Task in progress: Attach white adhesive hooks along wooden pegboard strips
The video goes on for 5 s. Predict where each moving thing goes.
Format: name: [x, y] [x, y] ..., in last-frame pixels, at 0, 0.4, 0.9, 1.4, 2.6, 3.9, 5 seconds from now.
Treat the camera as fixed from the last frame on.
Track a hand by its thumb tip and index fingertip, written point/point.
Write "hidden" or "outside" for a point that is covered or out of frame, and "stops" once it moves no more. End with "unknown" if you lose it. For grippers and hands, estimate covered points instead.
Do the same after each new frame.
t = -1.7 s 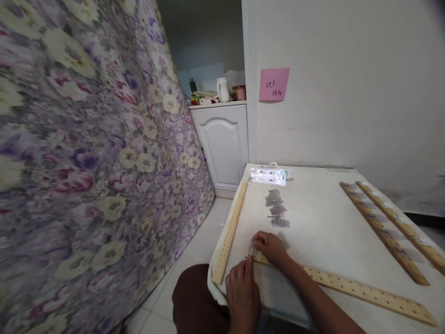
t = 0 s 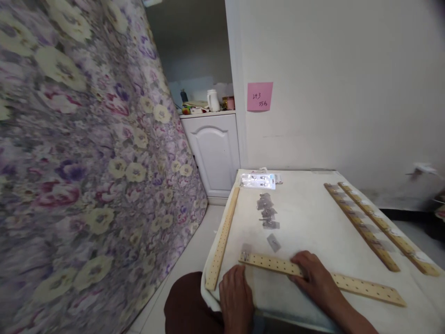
wooden pegboard strip: [318, 276] [317, 276] [304, 272] [299, 270] stops
translucent adhesive hook: [273, 242] [273, 242] [273, 242] [271, 240] [262, 262] [251, 241] [252, 242]
left hand: [240, 282]/[244, 267] [240, 281]/[245, 268] [240, 283]/[246, 269] [239, 284]/[246, 269] [263, 271]/[256, 259] [249, 268]/[251, 250] [247, 270]/[250, 250]
right hand: [294, 274]/[290, 264] [299, 275]/[295, 268] [286, 267]/[285, 260] [280, 245]/[280, 248] [275, 257]/[268, 253] [257, 237]/[255, 238] [258, 238]/[255, 238]

